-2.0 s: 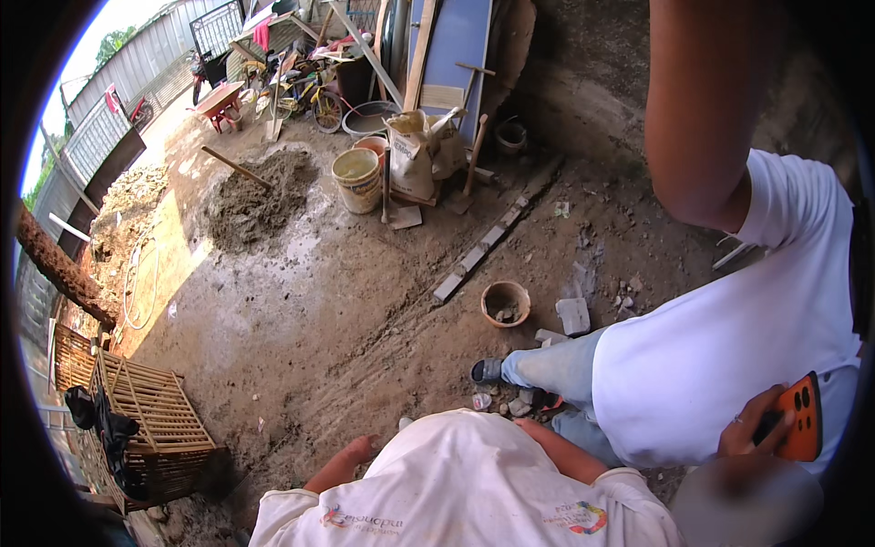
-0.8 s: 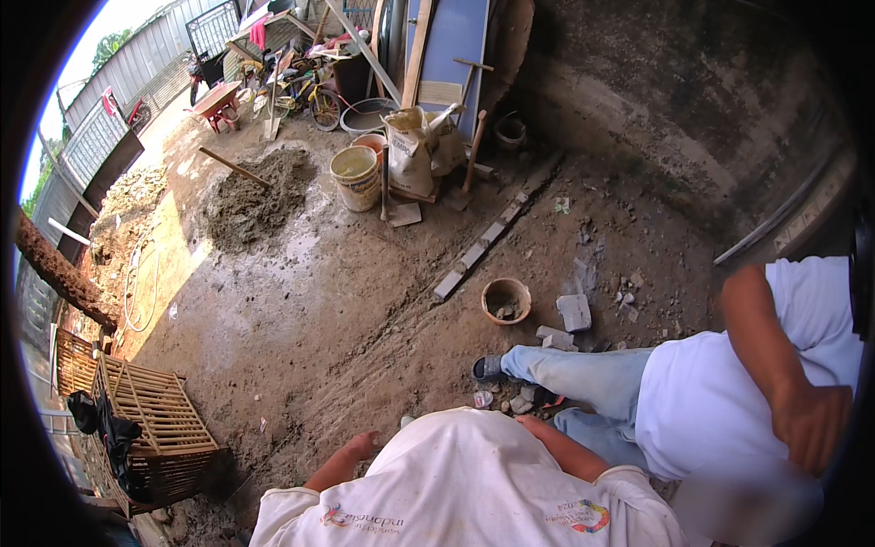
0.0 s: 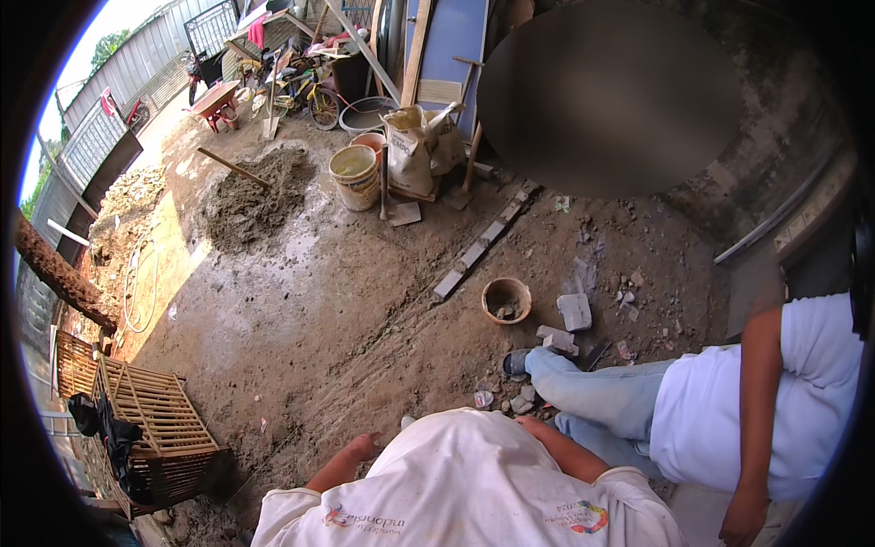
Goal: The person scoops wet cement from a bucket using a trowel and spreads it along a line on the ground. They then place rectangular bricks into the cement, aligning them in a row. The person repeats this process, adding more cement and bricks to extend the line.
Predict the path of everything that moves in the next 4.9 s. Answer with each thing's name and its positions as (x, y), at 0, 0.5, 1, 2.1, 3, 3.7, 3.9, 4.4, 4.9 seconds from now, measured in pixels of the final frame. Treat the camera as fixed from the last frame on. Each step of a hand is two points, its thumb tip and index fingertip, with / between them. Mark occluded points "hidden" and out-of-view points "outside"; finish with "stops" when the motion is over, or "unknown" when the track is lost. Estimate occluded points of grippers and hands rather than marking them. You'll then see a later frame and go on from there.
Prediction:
left hand: (386, 450)/(383, 434) (385, 450)/(382, 434) (383, 452)/(380, 435) (382, 460)/(380, 444) (356, 441)/(355, 429) (381, 449)/(377, 449) (404, 440)/(395, 441) (465, 378)/(459, 379) (484, 313)/(471, 311)
right hand: (505, 429)/(509, 427) (505, 429)/(509, 426) (504, 431)/(509, 429) (504, 445)/(519, 450) (481, 470)/(489, 474) (497, 449)/(503, 454) (515, 435)/(520, 442) (552, 419)/(558, 421) (504, 319)/(511, 326)

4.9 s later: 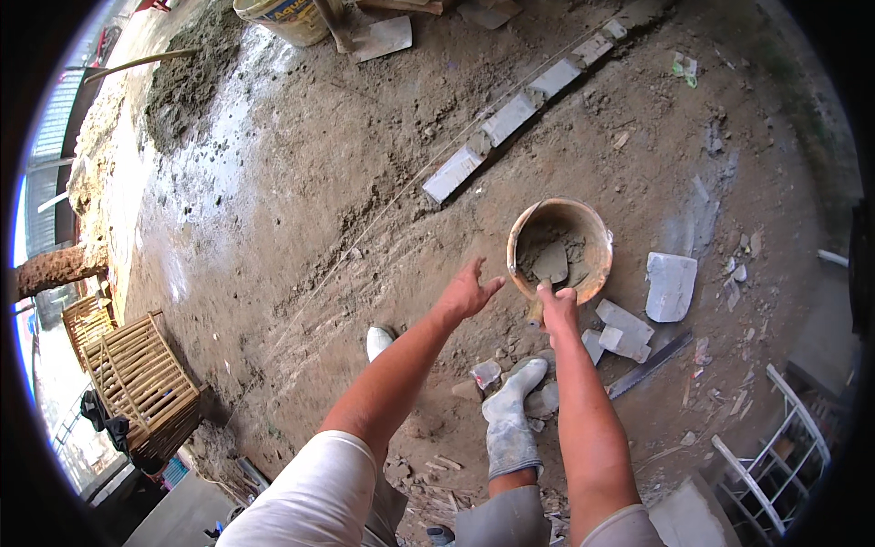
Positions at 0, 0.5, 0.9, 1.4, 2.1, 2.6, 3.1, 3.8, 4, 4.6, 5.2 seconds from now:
orange cement bucket: (559, 252) (552, 253) (541, 283) (511, 317) (518, 312) (511, 302) (516, 309) (520, 308) (520, 310) (514, 309) (512, 308)
trowel with wooden handle: (548, 273) (555, 279) (579, 292) (501, 351) (507, 358) (526, 339) (538, 335) (499, 345) (501, 348) (540, 342) (501, 333)
left hand: (501, 281)/(478, 259) (512, 256)/(496, 238) (499, 299)/(493, 283) (467, 337)/(465, 320) (475, 314)/(473, 304) (483, 306)/(475, 293) (484, 306)/(477, 295) (477, 309)/(472, 300) (477, 309)/(474, 300) (475, 312)/(469, 300) (473, 311)/(468, 304)
right hand: (540, 289)/(552, 298) (554, 311)/(569, 303) (590, 327)/(593, 317) (490, 384)/(491, 368) (514, 398)/(508, 398) (532, 374)/(541, 371) (541, 367)/(551, 359) (500, 371)/(491, 361) (518, 383)/(500, 378) (543, 384)/(554, 374) (501, 364)/(510, 350)

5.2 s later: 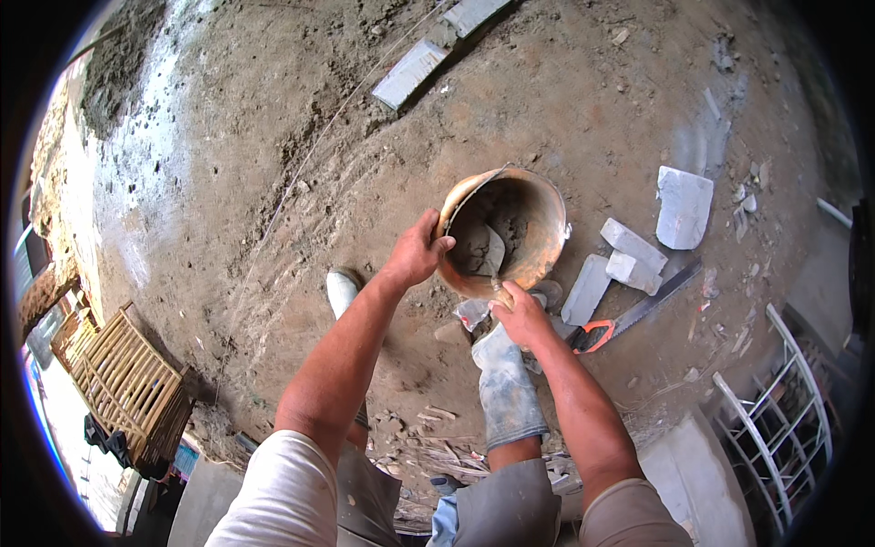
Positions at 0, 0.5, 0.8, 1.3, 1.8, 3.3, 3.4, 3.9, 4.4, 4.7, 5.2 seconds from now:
orange cement bucket: (502, 232) (476, 230) stops
trowel with wooden handle: (489, 265) (478, 281) (390, 238) (380, 212) (357, 199) (485, 285) (496, 287) (370, 173) (398, 164) (379, 204) (354, 215)
left hand: (450, 240)/(443, 231) (390, 266)/(379, 256) (416, 403)/(409, 390) (442, 426)/(439, 404) (454, 428)/(453, 403) (403, 271)/(392, 254) (402, 311)/(392, 294) (432, 396)/(429, 379) (432, 398)/(434, 380) stops
right hand: (492, 305)/(502, 285) (477, 358)/(490, 339) (375, 306)/(388, 298) (369, 250)/(386, 240) (356, 230)/(374, 224) (515, 340)/(517, 322) (520, 348)/(522, 328) (366, 211)/(375, 213) (396, 215)/(408, 201) (382, 248)/(391, 230) (356, 257)/(370, 238)

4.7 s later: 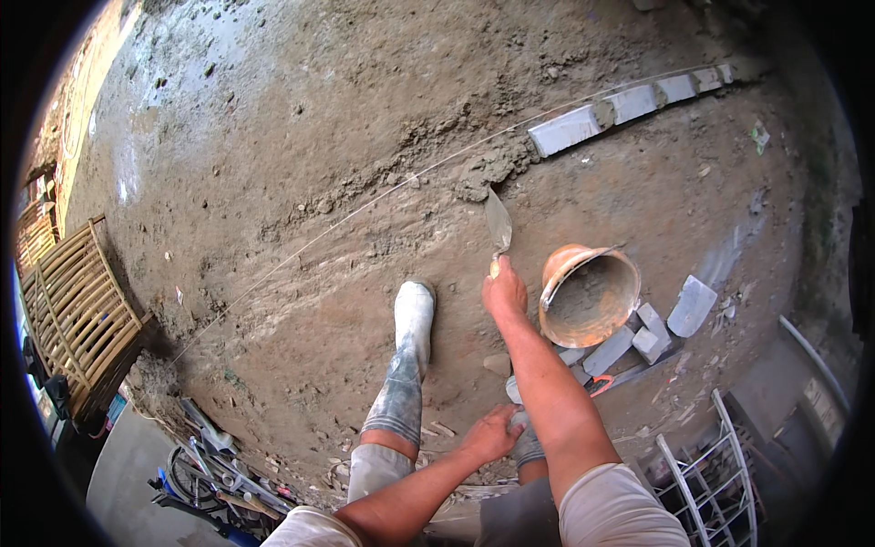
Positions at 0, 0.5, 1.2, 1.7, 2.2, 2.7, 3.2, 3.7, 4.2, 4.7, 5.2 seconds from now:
orange cement bucket: (589, 295) (589, 295) (589, 295) (603, 304) (610, 311) (601, 303) (587, 295) (587, 295) (587, 295) (597, 298) (604, 304)
trowel with wooden handle: (499, 235) (474, 236) (623, 336) (604, 327) (606, 328) (565, 320) (576, 336) (553, 246) (510, 243) (624, 303) (576, 319)
left hand: (523, 425)/(516, 409) (516, 428)/(513, 408) (534, 298)/(520, 270) (564, 295)/(570, 273) (573, 306)/(580, 289) (550, 295)/(556, 278) (526, 283)/(523, 259) (522, 400)/(515, 383) (508, 370)/(499, 354) (542, 294)/(531, 277) (540, 297)/(534, 290)
right hand: (489, 277)/(501, 263) (467, 279)/(480, 263) (613, 388)/(626, 371) (619, 356)/(618, 347) (604, 361)/(607, 358) (565, 348)/(568, 334) (591, 375)/(585, 363) (586, 295)/(579, 266) (558, 292)/(553, 269) (622, 348)/(631, 335) (581, 346)/(585, 331)

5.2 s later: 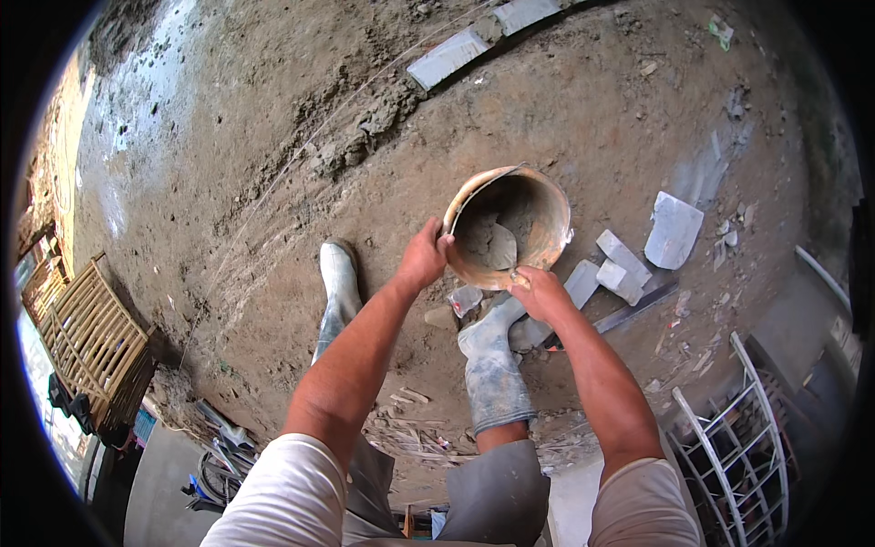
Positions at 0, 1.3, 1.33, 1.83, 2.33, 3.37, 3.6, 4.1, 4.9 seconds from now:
orange cement bucket: (507, 228) (463, 215) (463, 215) (463, 215) (503, 226) (514, 234) (502, 224) stops
trowel with wooden handle: (505, 257) (342, 186) (342, 187) (531, 251) (519, 257) (514, 281) (525, 285) (342, 200) (433, 260)
left hand: (449, 236)/(444, 230) (438, 353)/(436, 337) (437, 351)/(435, 335) (420, 241)/(406, 221) (459, 242)/(450, 229) (460, 239)/(450, 226) (419, 262)/(405, 252) (465, 364)/(462, 346) (420, 342)/(415, 325)
right hand: (513, 288)/(522, 270) (391, 223)/(373, 198) (390, 223)/(372, 199) (559, 323)/(568, 289) (559, 298)/(556, 282) (543, 313)/(541, 305) (562, 329)/(560, 316) (383, 228)/(371, 205) (465, 328)/(475, 299)

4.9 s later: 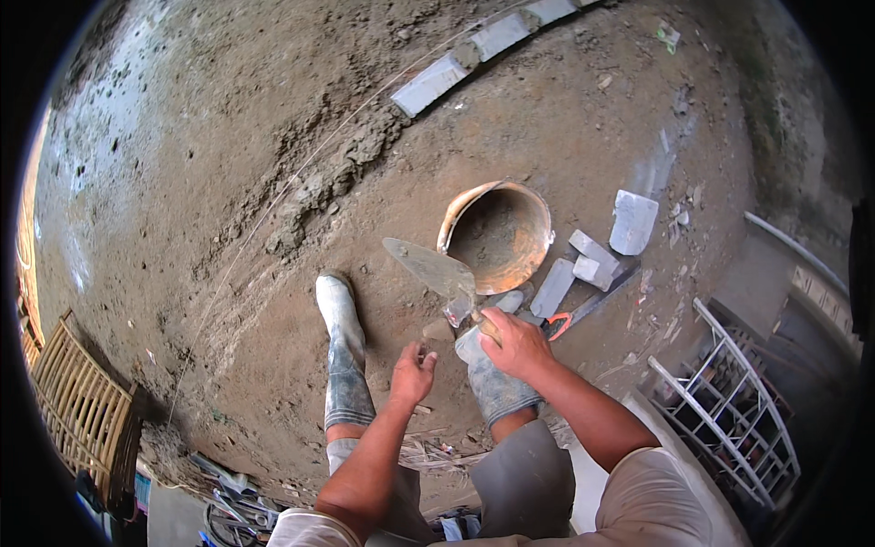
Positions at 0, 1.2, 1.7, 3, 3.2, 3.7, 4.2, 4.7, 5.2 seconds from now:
trowel with wooden handle: (448, 280) (497, 255) stops
white rectangular brick: (592, 272) (580, 282) (580, 313) (409, 294) stops
white rectangular brick: (595, 252) (595, 252) (595, 252) (614, 250) (615, 255) (399, 202) (379, 132) (377, 127) (376, 125)
left hand: (434, 356)/(424, 341) (476, 383)/(468, 370) (558, 358)/(544, 312) (419, 314)/(384, 285) (454, 308)/(415, 266) (394, 249)/(361, 202) (376, 168)/(358, 127) (373, 158)/(370, 127) (369, 159)/(368, 129)
right hand: (485, 336)/(488, 309) (583, 281)/(574, 284) (566, 346)/(583, 318) (615, 263)/(631, 250) (622, 272)/(639, 251) (419, 235)/(430, 214) (436, 336)/(443, 311) (435, 332)/(439, 308) (453, 327)/(456, 305)

